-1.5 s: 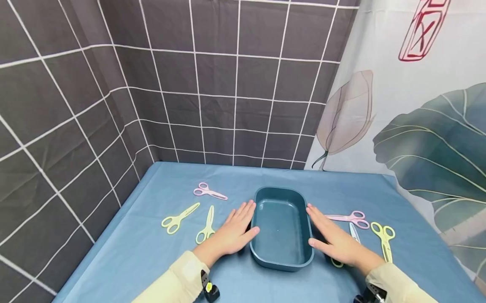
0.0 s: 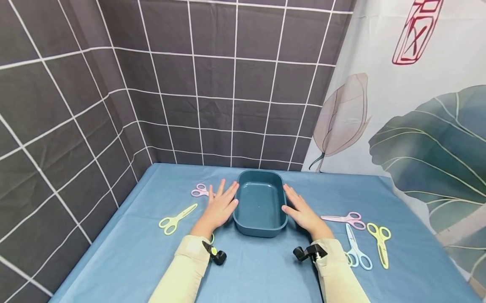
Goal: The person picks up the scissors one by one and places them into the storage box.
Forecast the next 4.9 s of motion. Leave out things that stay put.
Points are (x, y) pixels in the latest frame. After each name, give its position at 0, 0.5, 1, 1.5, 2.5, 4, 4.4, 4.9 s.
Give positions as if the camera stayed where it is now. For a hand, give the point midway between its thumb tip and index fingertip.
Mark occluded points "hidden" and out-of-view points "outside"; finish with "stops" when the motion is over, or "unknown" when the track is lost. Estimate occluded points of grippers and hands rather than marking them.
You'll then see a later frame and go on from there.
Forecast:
light green scissors: (328, 246) (328, 246) (328, 246) (326, 243) (320, 228) (262, 197) (250, 207) (248, 212)
right hand: (287, 196) (308, 194) (333, 226) (330, 234) (318, 212) (270, 182) (255, 190) (251, 198)

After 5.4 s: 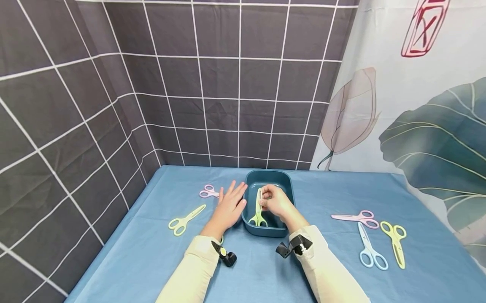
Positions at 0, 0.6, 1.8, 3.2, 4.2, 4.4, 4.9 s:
pink scissors: (357, 218) (357, 218) (357, 218) (357, 218) (341, 216) (342, 214) (340, 207)
right hand: (262, 199) (263, 207) (264, 209) (340, 189) (351, 218) (351, 219) (348, 210)

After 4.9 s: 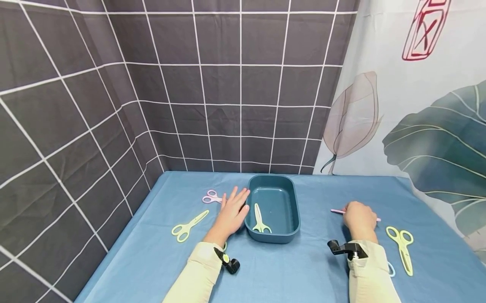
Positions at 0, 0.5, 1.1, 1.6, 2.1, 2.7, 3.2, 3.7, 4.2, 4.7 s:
pink scissors: (342, 212) (345, 186) (321, 190) (303, 193) (297, 197) (289, 207) (288, 212) (288, 216) (288, 218) (287, 220)
right hand: (352, 214) (352, 189) (329, 179) (311, 181) (303, 185) (292, 195) (290, 200) (290, 204) (289, 208) (288, 211)

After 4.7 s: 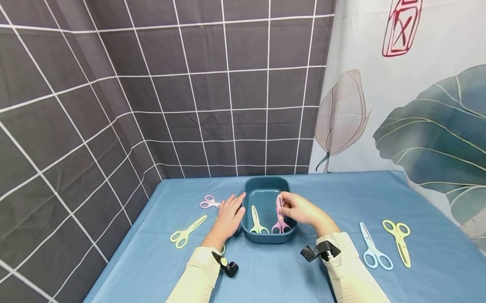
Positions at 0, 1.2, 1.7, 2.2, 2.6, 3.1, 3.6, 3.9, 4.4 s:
pink scissors: (280, 218) (277, 217) (277, 224) (276, 225) (276, 225) (276, 227) (277, 221) stops
right hand: (283, 210) (281, 200) (280, 213) (278, 215) (276, 207) (276, 209) (298, 196) (320, 202) (362, 219)

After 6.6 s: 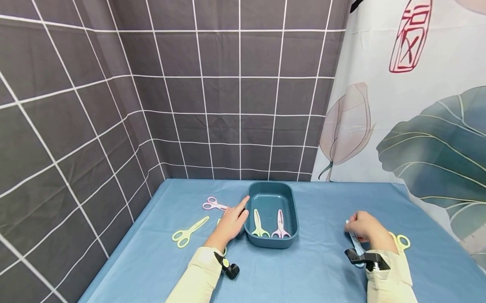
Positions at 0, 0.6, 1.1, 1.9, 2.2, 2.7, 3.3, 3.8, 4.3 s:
light blue scissors: (357, 244) (344, 235) (337, 231) (332, 231) (330, 232) (326, 227) (315, 218) (309, 211) (301, 207)
right hand: (356, 229) (344, 216) (336, 212) (330, 211) (327, 212) (323, 207) (318, 198) (316, 193) (312, 190)

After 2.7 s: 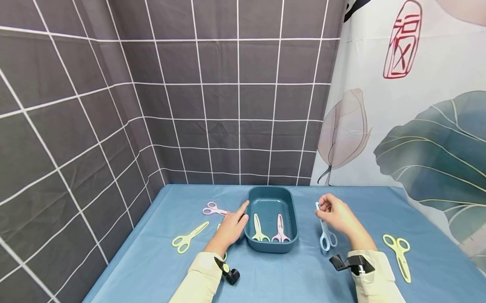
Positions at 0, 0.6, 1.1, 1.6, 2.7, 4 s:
light blue scissors: (325, 229) (314, 220) (307, 213) (300, 210) (294, 213) (281, 204)
right hand: (322, 210) (317, 201) (314, 196) (310, 193) (303, 196) (289, 195)

